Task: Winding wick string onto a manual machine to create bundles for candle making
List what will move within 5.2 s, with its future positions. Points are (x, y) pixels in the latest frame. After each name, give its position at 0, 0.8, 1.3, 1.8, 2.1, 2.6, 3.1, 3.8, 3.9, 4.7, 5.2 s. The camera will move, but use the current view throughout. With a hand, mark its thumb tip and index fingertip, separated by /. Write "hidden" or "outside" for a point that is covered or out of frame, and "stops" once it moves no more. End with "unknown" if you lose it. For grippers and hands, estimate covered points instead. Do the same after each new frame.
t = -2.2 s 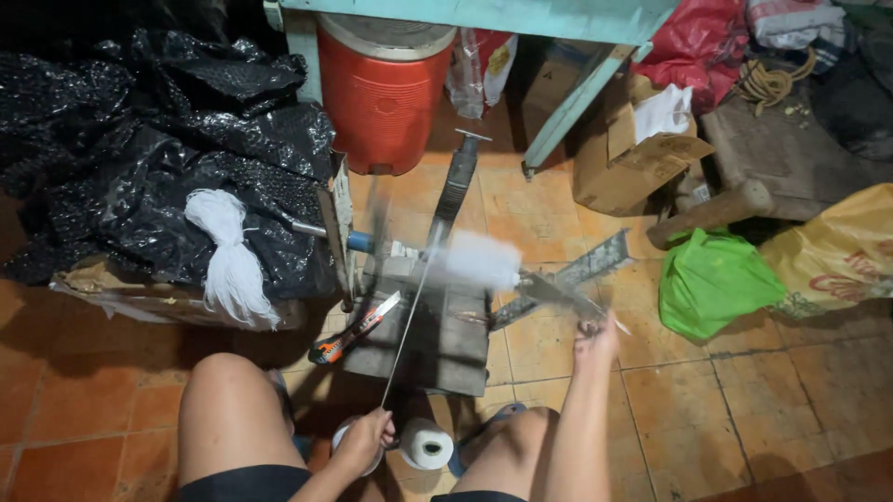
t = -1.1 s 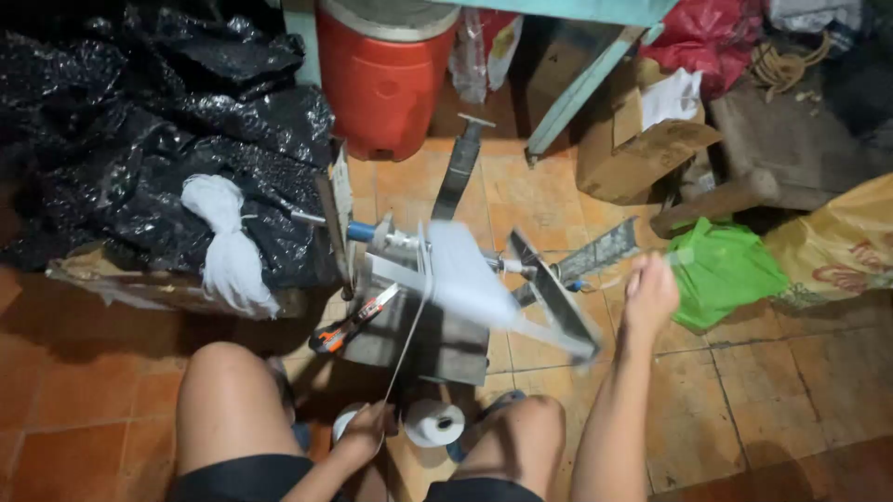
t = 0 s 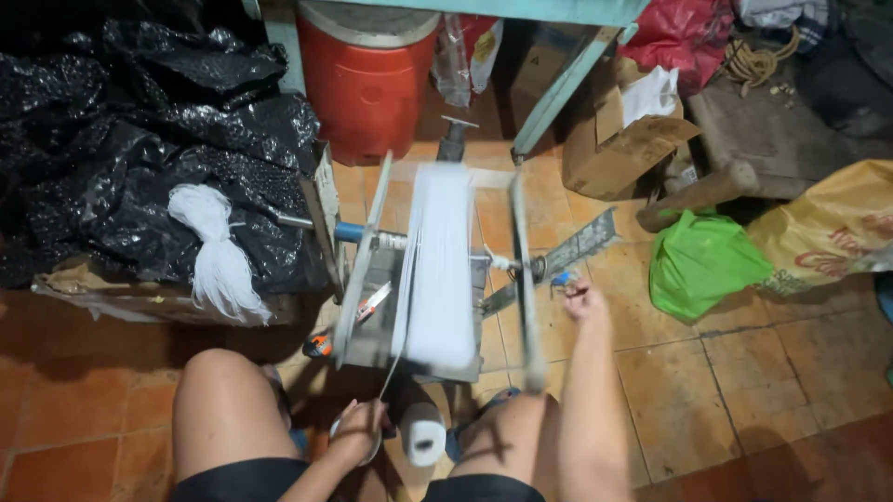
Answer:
metal winding reel frame: (441, 262) (447, 245) (456, 244) (444, 269) (439, 250) (441, 271) (447, 238) (436, 238) (432, 256) (429, 266) (443, 259)
long skein of white wick string: (440, 265) (456, 225) (460, 216) (441, 279) (438, 244) (442, 280) (451, 221) (436, 236) (429, 267) (429, 276) (442, 261)
white crank pull strap: (575, 290) (567, 305) (622, 223) (626, 286) (587, 269) (609, 278) (571, 304) (565, 299) (604, 322) (613, 302) (576, 290)
left hand: (376, 422)/(384, 423) (381, 408)/(382, 422) (386, 409)/(386, 421) (377, 411)/(379, 417) (382, 402)/(382, 417) (387, 412)/(388, 422) (391, 398)/(392, 418) (394, 400)/(395, 420) (388, 410)/(395, 413) (379, 397)/(386, 418) (387, 387)/(392, 408)
right hand: (580, 289)/(586, 283) (575, 314)/(571, 311) (613, 221)/(616, 223) (643, 279)/(637, 296) (584, 249)/(591, 251) (625, 266)/(608, 273) (582, 311)/(585, 313) (567, 305)/(569, 307) (601, 309)/(594, 328) (619, 294)/(609, 311) (589, 266)/(588, 284)

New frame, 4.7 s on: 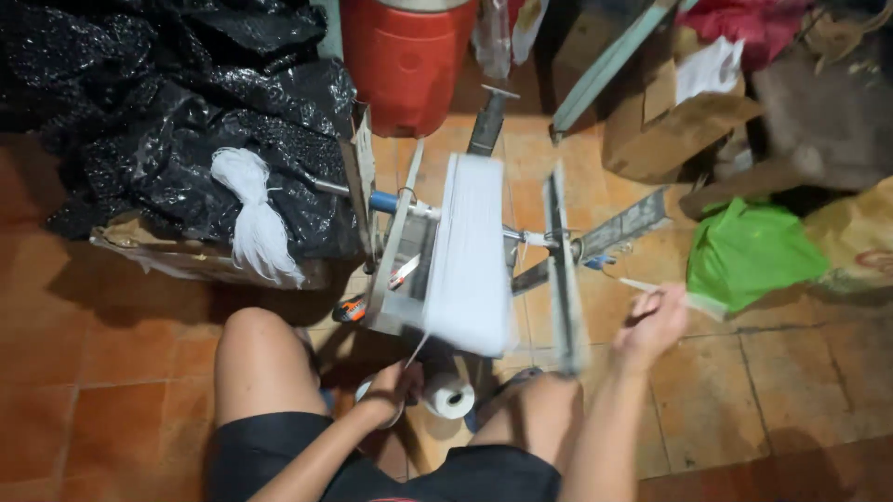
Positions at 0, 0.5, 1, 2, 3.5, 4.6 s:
metal winding reel frame: (469, 244) (479, 238) (483, 217) (487, 218) (469, 244) (468, 234)
long skein of white wick string: (469, 254) (480, 239) (491, 188) (493, 193) (468, 258) (469, 236)
white crank pull strap: (661, 293) (616, 278) (670, 207) (663, 209) (657, 268) (621, 263)
left hand: (412, 369)/(418, 390) (421, 360)/(425, 381) (424, 356)/(425, 376) (434, 368)/(435, 390) (410, 371)/(415, 398) (412, 364)/(418, 383)
right hand: (669, 285)/(656, 302) (632, 254)/(630, 272) (655, 229)/(655, 215) (653, 221)/(651, 231) (668, 259)/(646, 262) (630, 232)/(639, 237)

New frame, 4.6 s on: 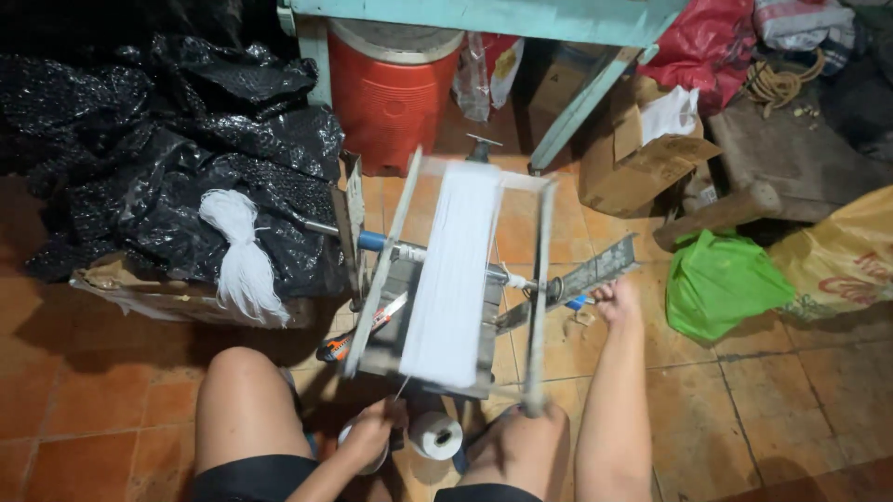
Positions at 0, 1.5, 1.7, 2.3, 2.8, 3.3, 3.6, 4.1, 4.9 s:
metal winding reel frame: (451, 271) (454, 260) (463, 257) (454, 269) (462, 256) (468, 260) stops
long skein of white wick string: (452, 273) (457, 250) (466, 244) (454, 276) (464, 241) (470, 245) (469, 241) (479, 252) (468, 250)
white crank pull strap: (597, 296) (637, 286) (625, 344) (592, 303) (575, 340) (542, 353) (498, 346) stops
left hand: (398, 403)/(404, 422) (401, 411)/(406, 428) (398, 414)/(399, 435) (390, 407)/(397, 424) (393, 410)/(394, 434) (395, 424)/(398, 447) (389, 416)/(376, 376) (441, 300)/(425, 269) (450, 297)/(433, 289)
right hand: (604, 266)/(613, 271) (633, 259)/(625, 280) (608, 322)/(608, 328) (570, 290)/(573, 292) (563, 330)/(568, 331) (535, 374)/(537, 359) (495, 337)/(493, 334) (456, 293)/(472, 282) (452, 285)/(455, 276)

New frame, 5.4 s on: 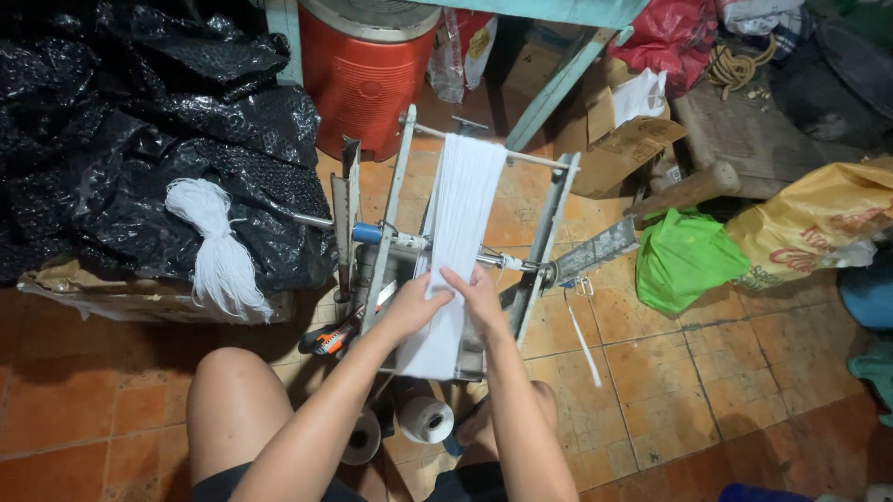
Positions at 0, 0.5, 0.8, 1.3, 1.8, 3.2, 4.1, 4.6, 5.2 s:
orange and black utility knife: (345, 328) (345, 328) (345, 328) (330, 328) (323, 335) (425, 266) (419, 265) (403, 256) (407, 263)
left hand: (454, 291)/(442, 291) (441, 297)/(439, 297) (400, 304)/(407, 292) (359, 324)/(359, 329) (348, 343)/(344, 329) (435, 270)/(431, 263) (424, 259)/(424, 266) (413, 254)/(410, 264) (417, 253)/(412, 262)
right hand: (438, 267)/(443, 261) (438, 254)/(432, 256) (442, 258)/(431, 259) (439, 256)/(430, 259) (438, 260)/(428, 261) (441, 273)/(436, 267) (441, 275)/(437, 285) stops

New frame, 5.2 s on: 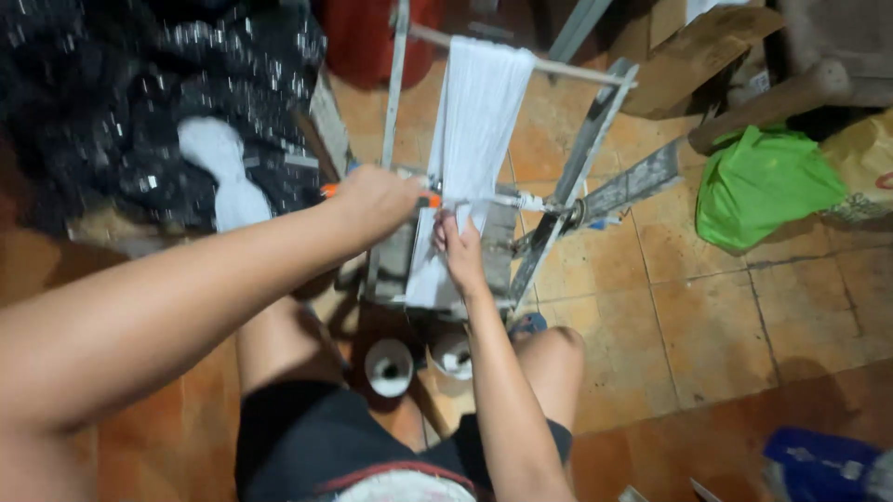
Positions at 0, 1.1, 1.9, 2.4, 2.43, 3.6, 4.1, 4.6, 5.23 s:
orange and black utility knife: (399, 197) (416, 197) (381, 193) (394, 192) (388, 196) (391, 197) (365, 202) (376, 201) (378, 207)
left hand: (408, 185)/(404, 196) (419, 189)/(419, 200) (396, 186)/(398, 198) (405, 187)/(406, 199) (397, 187)/(399, 199) (398, 187)/(400, 199) (381, 190)/(384, 198) (387, 191)/(390, 200) (386, 197)/(388, 212)
right hand: (446, 208)/(436, 219) (446, 211)/(440, 219) (443, 211)/(437, 222) (444, 212)/(439, 226) (443, 213)/(438, 226) (437, 216)/(427, 228) (429, 219)/(420, 231) (433, 220)/(424, 233) (435, 229)/(430, 240)

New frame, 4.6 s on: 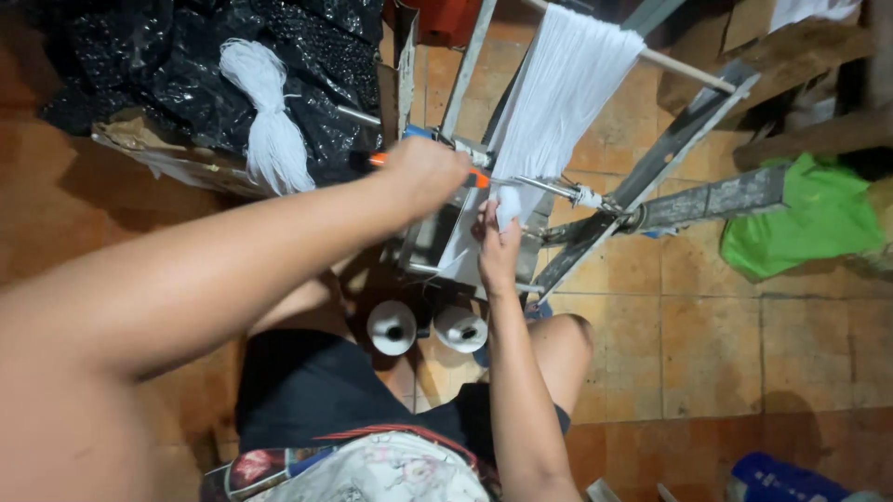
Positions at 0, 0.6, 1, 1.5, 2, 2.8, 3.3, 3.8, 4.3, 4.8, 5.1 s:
metal winding reel frame: (537, 176) (536, 175) (533, 172) (528, 176) (528, 176) (534, 198) (525, 240) stops
long skein of white wick string: (539, 139) (538, 139) (528, 161) (517, 185) (522, 186) (456, 256) (484, 280) (646, 362) (536, 316) (663, 343) (577, 323)
orange and black utility knife: (444, 172) (444, 178) (403, 213) (359, 316) (392, 251) stops
left hand: (450, 162)/(451, 172) (447, 169)/(446, 185) (412, 229)/(407, 209) (386, 290)/(374, 288) (433, 341)/(447, 322) (434, 278)/(465, 255) (495, 293)/(528, 290) (471, 367)/(466, 361) (502, 395)/(534, 330) (385, 319)/(391, 307) (422, 332)/(436, 303)
right hand: (491, 201)/(479, 212) (489, 210)/(481, 221) (491, 253)/(479, 265) (495, 331)/(495, 349) (482, 323)/(486, 343) (483, 302)/(478, 315) (561, 270)/(542, 279) outside (568, 282)/(543, 288) unknown

